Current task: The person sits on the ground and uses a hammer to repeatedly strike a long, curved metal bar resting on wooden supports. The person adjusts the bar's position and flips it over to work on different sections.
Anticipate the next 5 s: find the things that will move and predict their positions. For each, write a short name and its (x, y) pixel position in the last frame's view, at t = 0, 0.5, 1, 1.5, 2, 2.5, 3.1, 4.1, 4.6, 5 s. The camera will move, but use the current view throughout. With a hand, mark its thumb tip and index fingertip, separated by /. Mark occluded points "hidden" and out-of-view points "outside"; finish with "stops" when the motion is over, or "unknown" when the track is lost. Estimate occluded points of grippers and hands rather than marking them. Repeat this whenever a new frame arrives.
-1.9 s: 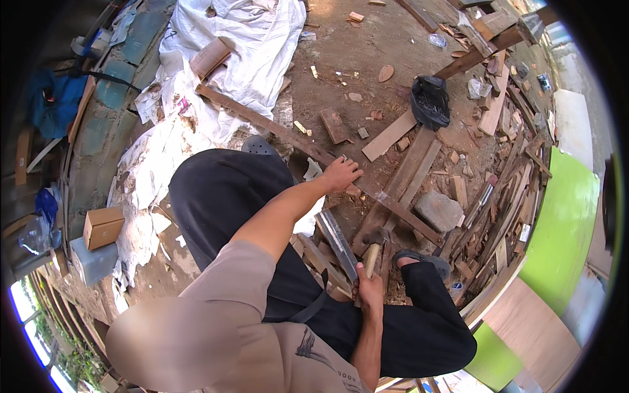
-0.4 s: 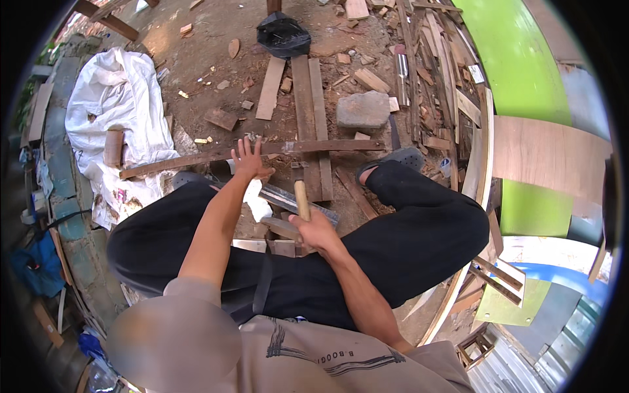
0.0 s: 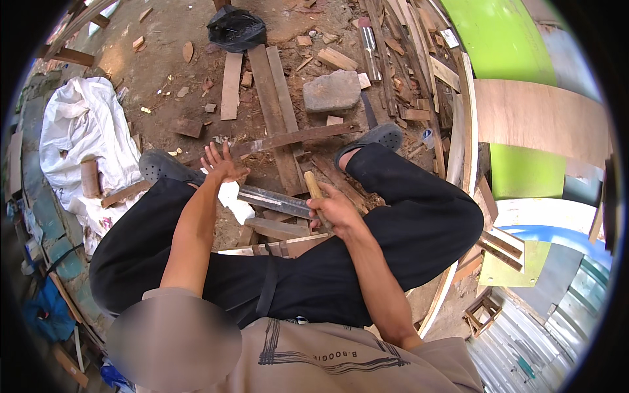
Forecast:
claw hammer with wooden handle: (314, 192) (344, 162) (360, 130) (361, 131) (352, 127) (354, 126) (352, 138) (358, 127) (350, 129) (350, 128)
long brown wooden slat: (236, 151) (231, 152) (230, 151) (229, 149) (224, 151) (219, 153) (223, 152) (229, 151) stops
right hand: (307, 202)/(316, 185) (353, 157)/(355, 166) (379, 117)/(382, 126) (382, 118)/(386, 129) (364, 125)/(375, 126) (369, 124)/(381, 125) (367, 138)/(376, 133) (371, 125)/(387, 126) (359, 126)/(375, 125) (353, 129)/(365, 130)

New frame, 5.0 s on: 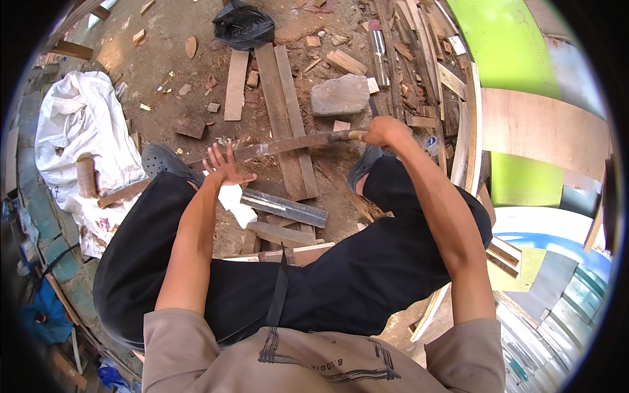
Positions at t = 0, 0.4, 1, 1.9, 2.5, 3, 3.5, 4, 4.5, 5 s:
claw hammer with wooden handle: (360, 136) (365, 140) (358, 139) (357, 136) (358, 131) (350, 128) (349, 128) (345, 125) (347, 128) (342, 127)
long brown wooden slat: (234, 155) (227, 157) (222, 158) (245, 161) stops
shiny grey metal bar: (283, 207) (283, 207) (283, 207) (278, 208) (398, 197) (450, 164) (441, 165) (403, 153) (423, 142) (445, 145)
left hand: (255, 180)/(227, 144) (258, 180)/(229, 144) (257, 180)/(229, 144) (366, 144)/(360, 133) (359, 142)/(360, 131) (354, 138)/(352, 129) (356, 135)/(346, 128) (349, 134)/(344, 128) stops
right hand: (363, 137)/(374, 138) (366, 135)/(363, 140) (364, 136)/(359, 141) (292, 220)/(301, 202) (403, 221)/(409, 202) (433, 174)/(436, 177) (413, 176)/(415, 170) (385, 177)/(397, 168) (396, 165)/(410, 157) (410, 159)/(416, 156)

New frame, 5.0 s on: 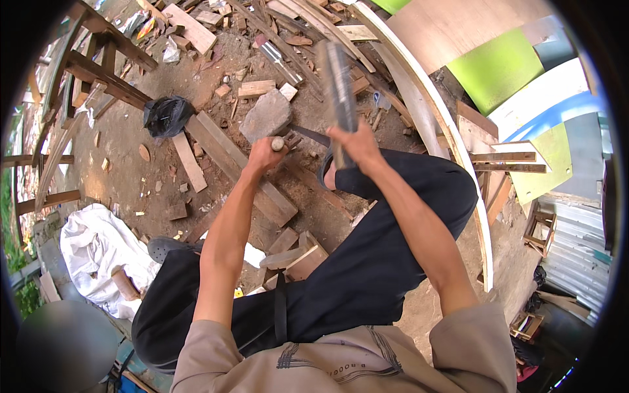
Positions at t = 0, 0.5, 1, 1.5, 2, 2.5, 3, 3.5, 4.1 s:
claw hammer with wooden handle: (278, 144) (277, 146) (271, 155) (274, 158) (270, 159) (267, 164) (273, 172) (281, 169) (305, 145)
long brown wooden slat: (206, 221) (206, 221) (206, 221) (206, 221) (206, 221) (206, 221) (206, 221) (218, 206) (209, 212)
shiny grey metal bar: (340, 101) (356, 97) (279, 142) (305, 129) (309, 189) (302, 212) stops
left hand: (284, 146)/(284, 143) (286, 149)/(287, 144) (282, 155)/(284, 150) (282, 162)/(284, 155) (283, 161)/(283, 155) (279, 160)/(276, 155) (250, 166)/(259, 170) (249, 182)/(223, 181) (256, 203)/(231, 185)
right hand: (332, 134)/(347, 126) (332, 127)/(344, 121) (312, 166)/(332, 143) (308, 169)/(328, 154) (302, 207)/(321, 198) (275, 153)/(279, 155) (264, 157)/(263, 161) (275, 181)/(279, 172) (321, 158)/(308, 143)

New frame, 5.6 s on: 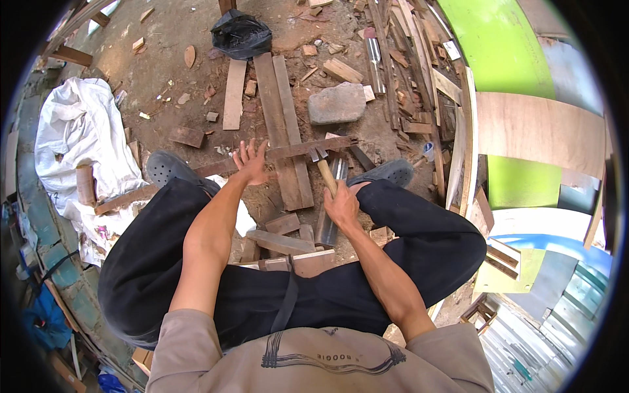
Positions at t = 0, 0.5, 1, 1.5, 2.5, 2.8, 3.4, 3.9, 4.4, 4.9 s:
claw hammer with wooden handle: (325, 173) (341, 176) (371, 149) (411, 159) (370, 157) (377, 138) (359, 145) (362, 150) (355, 157) (389, 138)
long brown wooden slat: (236, 163) (236, 163) (241, 162) (236, 165) (225, 174) (224, 173) (216, 170) (214, 171) (207, 174) (226, 166)
right hand: (326, 190)/(337, 181) (352, 180)/(363, 180) (371, 160)/(378, 167) (406, 159)/(396, 176) (383, 171)/(391, 167) (385, 158)/(393, 156) (373, 160)/(381, 154) (375, 163)/(384, 157) (369, 168)/(372, 156) (402, 153)/(408, 144)

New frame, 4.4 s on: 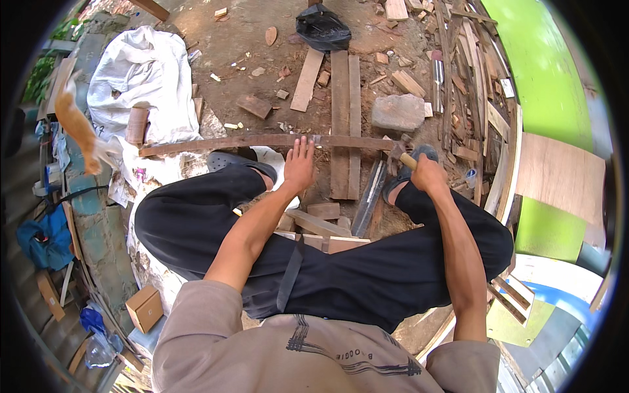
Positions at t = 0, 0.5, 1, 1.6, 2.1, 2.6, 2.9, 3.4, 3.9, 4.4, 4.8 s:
claw hammer with wooden handle: (408, 161) (442, 149) (432, 157) (412, 167) (411, 154) (433, 147) (435, 153) (428, 156) (426, 149) (439, 128) (445, 129)
long brown wooden slat: (270, 140) (287, 138) (295, 139) (274, 140) (266, 139) (331, 141) (305, 145) (299, 145) (285, 130) (265, 5) outside
left hand: (314, 169)/(311, 142) (328, 163)/(310, 134) (366, 166)/(364, 155) (255, 130)/(251, 145) (269, 128)/(269, 135) (354, 129)/(352, 139) (340, 144)/(340, 162) (274, 131)/(275, 142) (262, 113)/(261, 126) outside unknown
right hand: (418, 173)/(423, 164) (451, 165)/(457, 158) (442, 169)/(448, 161) (419, 175)/(423, 159) (423, 164)/(424, 145) (444, 159)/(449, 140) (445, 166)/(451, 146) (440, 167)/(445, 149) (437, 160)/(443, 141) (450, 143)/(460, 123) (457, 143)/(463, 126)

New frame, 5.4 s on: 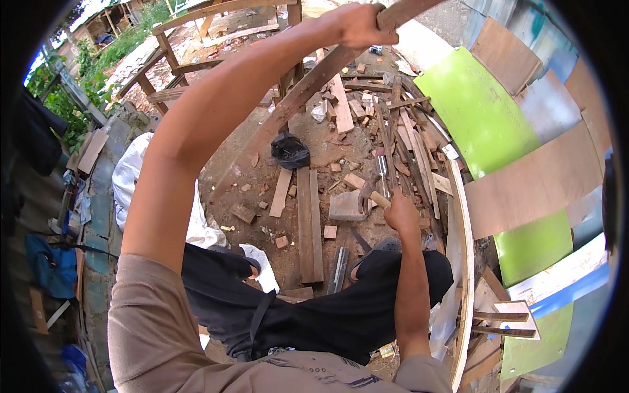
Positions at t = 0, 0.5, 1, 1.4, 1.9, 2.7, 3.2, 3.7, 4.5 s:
claw hammer with wooden handle: (379, 199) (365, 253) (353, 250) (356, 245) (357, 232) (341, 227) (345, 260) (347, 231) (363, 226)
long brown wooden slat: (324, 71) (305, 212) (274, 225) (273, 228) (272, 232) (271, 232) (273, 232) (268, 231) (268, 232)
left hand: (399, 46)/(381, 24) (306, 222)/(314, 201) (292, 239)/(291, 222) (294, 235)/(277, 216) (295, 240)/(276, 221) (294, 240)/(275, 222) (292, 237)/(275, 221) (293, 238)/(277, 221) (295, 233)/(275, 222)
right hand: (393, 209)/(398, 198) (372, 258)/(377, 247) (359, 259)/(367, 248) (359, 253)/(370, 253) (352, 239)/(360, 239) (337, 236)/(346, 232) (336, 264)/(346, 270) (342, 235)/(345, 244) (358, 232)/(360, 241)

